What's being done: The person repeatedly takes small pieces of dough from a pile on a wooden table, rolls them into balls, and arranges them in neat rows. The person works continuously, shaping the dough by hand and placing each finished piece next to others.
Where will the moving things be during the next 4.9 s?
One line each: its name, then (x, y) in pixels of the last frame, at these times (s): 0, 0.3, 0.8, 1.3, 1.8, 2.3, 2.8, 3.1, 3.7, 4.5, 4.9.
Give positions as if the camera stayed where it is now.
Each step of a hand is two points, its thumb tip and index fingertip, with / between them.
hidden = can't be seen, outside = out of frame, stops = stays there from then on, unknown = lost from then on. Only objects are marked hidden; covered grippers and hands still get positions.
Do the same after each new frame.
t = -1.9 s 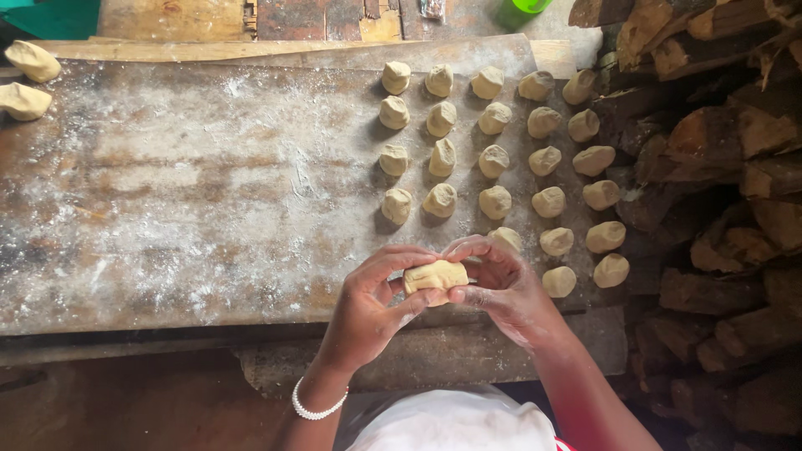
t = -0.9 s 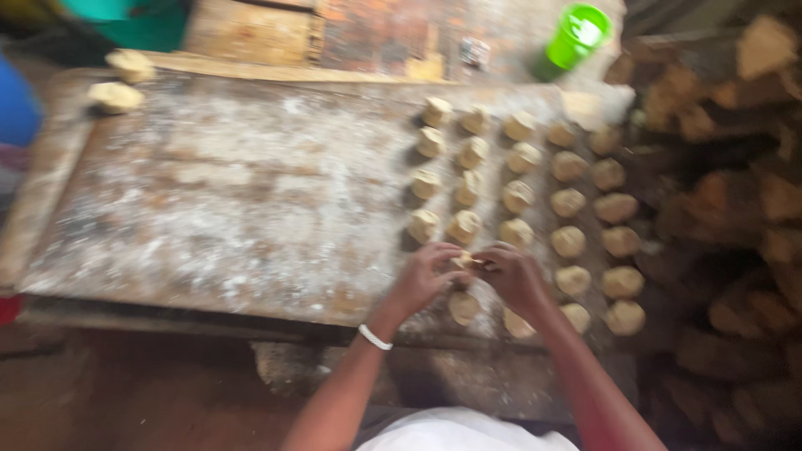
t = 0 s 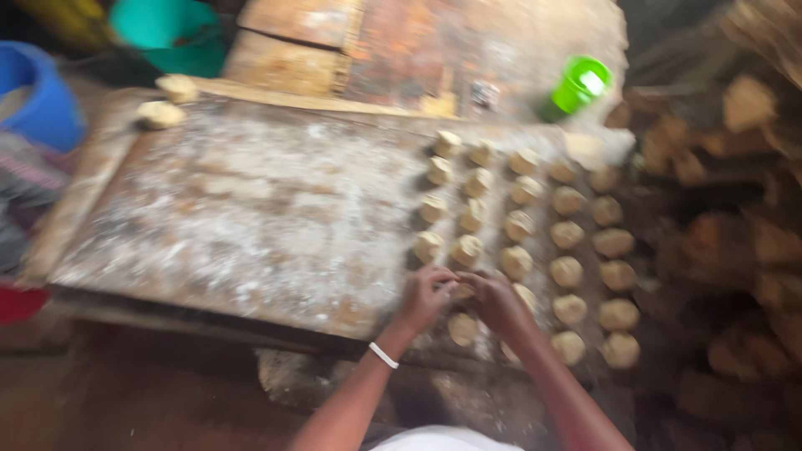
dough piece: (159, 115) (159, 115) (208, 123) (245, 129) (342, 283) (419, 283) (415, 283) (426, 287) stops
dough piece: (177, 88) (177, 88) (177, 88) (177, 88) (177, 88) (177, 88) (174, 115) (160, 115) (294, 288) (408, 317) (398, 316)
left hand: (455, 284)/(455, 278) (356, 252)/(357, 244) (179, 94)/(164, 73) (244, 135)/(254, 120) (317, 263)/(330, 245) (192, 160)/(187, 148) (178, 125)/(180, 112) (173, 131)/(162, 105) (292, 297)/(315, 253) (345, 291)/(356, 288) (355, 296)/(364, 293)
right hand: (459, 303)/(455, 274) (467, 295)/(463, 269) (372, 315)/(370, 295) (341, 300)/(351, 279) (348, 279)/(351, 279) (405, 281)/(420, 269) (381, 286)/(398, 269) (332, 287)/(341, 268) (298, 303)/(309, 271) (397, 319)/(399, 309) (400, 332)/(404, 314)

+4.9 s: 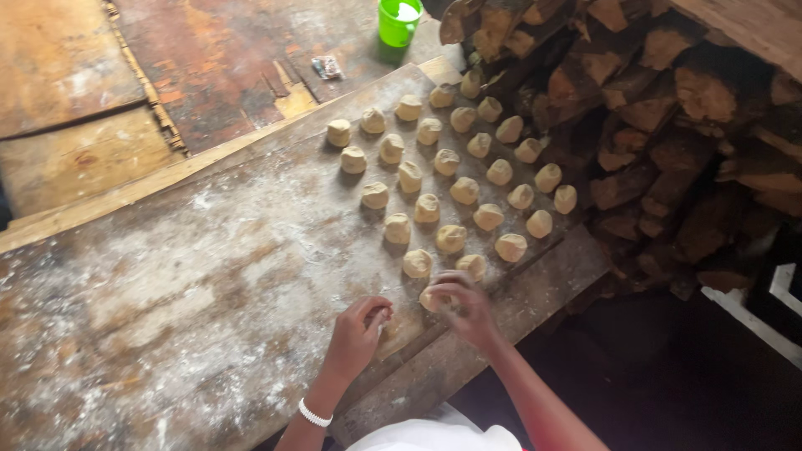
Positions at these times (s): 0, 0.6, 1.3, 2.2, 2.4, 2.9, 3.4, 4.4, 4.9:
dough piece: (434, 298) (452, 295) (473, 291) (474, 293) (473, 294) (474, 296) (474, 299) (470, 297) (478, 299)
left hand: (385, 312)/(389, 305) (468, 294)/(470, 282) (462, 290)/(465, 275) (462, 294)/(465, 284) (461, 294)/(463, 284) (461, 294)/(464, 284) (466, 298)/(467, 289) (476, 299)/(462, 283) (481, 306)/(461, 278)
right hand: (438, 309)/(432, 294) (473, 275)/(470, 258) (511, 253)/(509, 240) (540, 219)/(536, 212) (538, 224)/(536, 212) (537, 206)/(539, 185) (520, 203)/(522, 188) (514, 183)/(498, 170) (517, 182)/(509, 171)

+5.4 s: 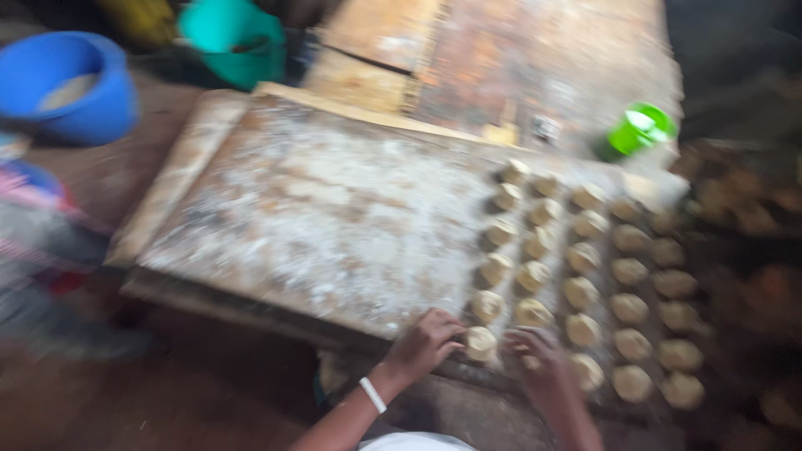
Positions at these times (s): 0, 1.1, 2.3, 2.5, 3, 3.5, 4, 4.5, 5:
dough piece: (479, 343) hidden (460, 328) stops
dough piece: hidden hidden hidden hidden (284, 164) (380, 201) (463, 143) (469, 156) (483, 165)
left hand: (459, 354)/(461, 340) (222, 185)/(218, 170) (180, 156)/(172, 136) (160, 155)/(144, 130) (217, 168)/(195, 135) (318, 208)/(321, 177) (302, 206)/(307, 178) (305, 203)/(306, 177) (297, 196)/(299, 167)
right hand: (510, 356)/(509, 338) (419, 264)/(420, 256) (388, 292)/(395, 283) (391, 292)/(395, 283) (379, 264)/(396, 239) (388, 228)/(398, 205) (469, 156)/(465, 140) (462, 158)/(467, 145) (389, 165)/(400, 148)

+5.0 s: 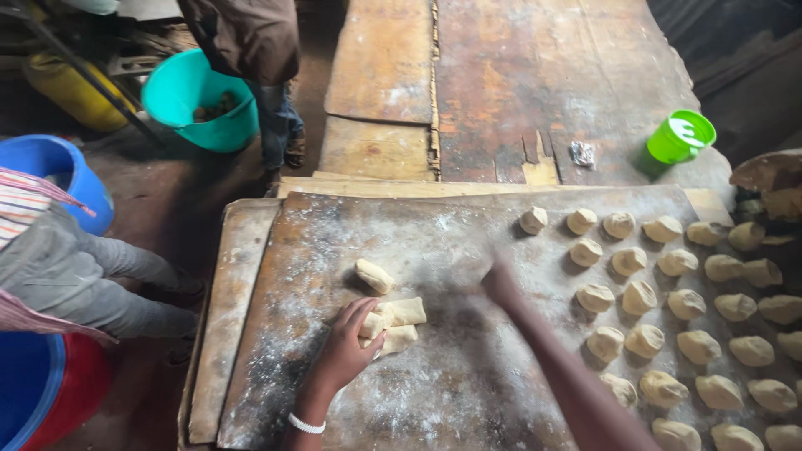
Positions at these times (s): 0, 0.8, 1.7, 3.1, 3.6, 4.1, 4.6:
dough piece: (403, 312) (539, 265) (555, 256) stops
dough piece: (397, 338) (397, 338) (404, 345) (585, 315) (558, 299) (562, 290) (562, 292)
dough piece: hidden hidden (382, 324) (387, 321) (386, 326) (408, 328) (499, 352)
dough piece: hidden hidden (370, 333) (373, 331) (372, 336) (383, 333) (438, 362)
dough piece: hidden hidden hidden (375, 351) (374, 355) (397, 363) (438, 395)
left hand: (384, 337)/(374, 300) (382, 343)/(372, 308) (386, 341)/(375, 312) (391, 345)/(381, 316) (390, 348)/(382, 322) (404, 350)/(398, 326) (441, 376)/(455, 359)
right hand: (462, 261)/(466, 238) (533, 261)/(530, 249) (401, 367)/(400, 336) (587, 318)/(580, 308) (557, 295)/(553, 285) (544, 309)/(550, 288) (518, 365)/(510, 340)

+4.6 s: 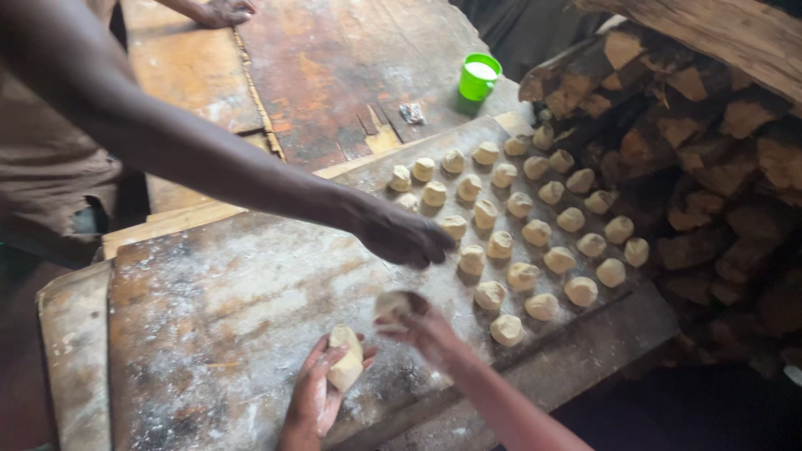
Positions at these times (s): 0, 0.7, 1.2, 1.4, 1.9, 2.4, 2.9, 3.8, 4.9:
dough piece: (392, 309) (467, 302) (460, 303) stops
dough piece: (345, 343) (333, 345) (379, 341) (396, 348) (473, 329) (466, 344) stops
dough piece: (343, 370) (334, 359) (378, 356) (391, 356) (384, 354) (378, 345) (399, 320) (347, 183) (388, 150)
left hand: (339, 350)/(350, 331) (351, 368)/(336, 331) (366, 359)/(377, 326) (388, 371)/(383, 334) (378, 363)/(377, 348) (375, 353)/(373, 340) (391, 333)/(396, 318) (313, 341)/(326, 331) (383, 177)/(382, 177)
right hand: (401, 311)/(394, 294) (467, 314)/(464, 299) (416, 348)/(415, 331) (393, 367)/(389, 342) (479, 344)/(472, 319) (462, 341)/(461, 335) (411, 373)/(412, 336) (366, 200)/(355, 181) (493, 269)/(483, 256)

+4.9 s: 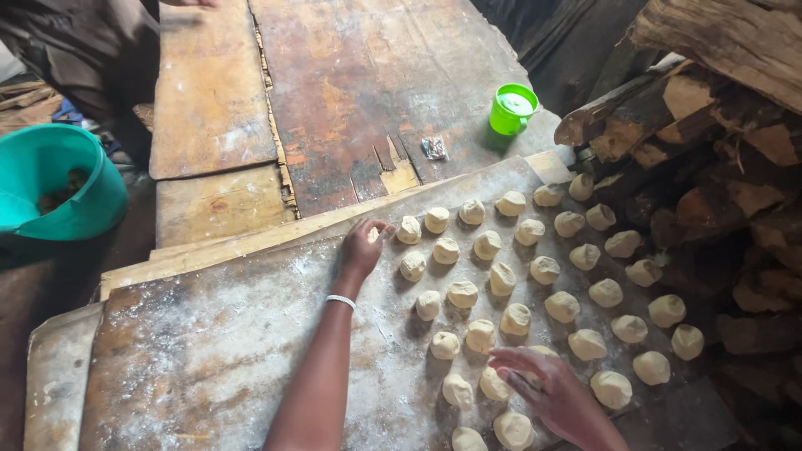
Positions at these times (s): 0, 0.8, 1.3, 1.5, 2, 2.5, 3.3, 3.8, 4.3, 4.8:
dough piece: (373, 234) (350, 238) stops
dough piece: hidden hidden hidden hidden hidden hidden (285, 349) (323, 357) (353, 273) (355, 276)
dough piece: hidden hidden hidden hidden hidden hidden (270, 383) (255, 384) (258, 366) (261, 366)
left hand: (385, 231)/(384, 230) (427, 303)/(438, 302) outside/(585, 436) outside/(557, 428) (554, 420)/(557, 401) outside (273, 384)/(257, 354) (250, 398)/(245, 367) (253, 380)/(243, 355) (256, 377)/(250, 352)
right hand: (500, 378)/(489, 354) (602, 419)/(600, 399) (560, 439)/(559, 406) (551, 412)/(523, 397) (542, 362)/(523, 357) (540, 422)/(518, 412) (304, 351)/(309, 328) (337, 373)/(340, 349) (351, 277)/(351, 258) (356, 265)/(350, 260)

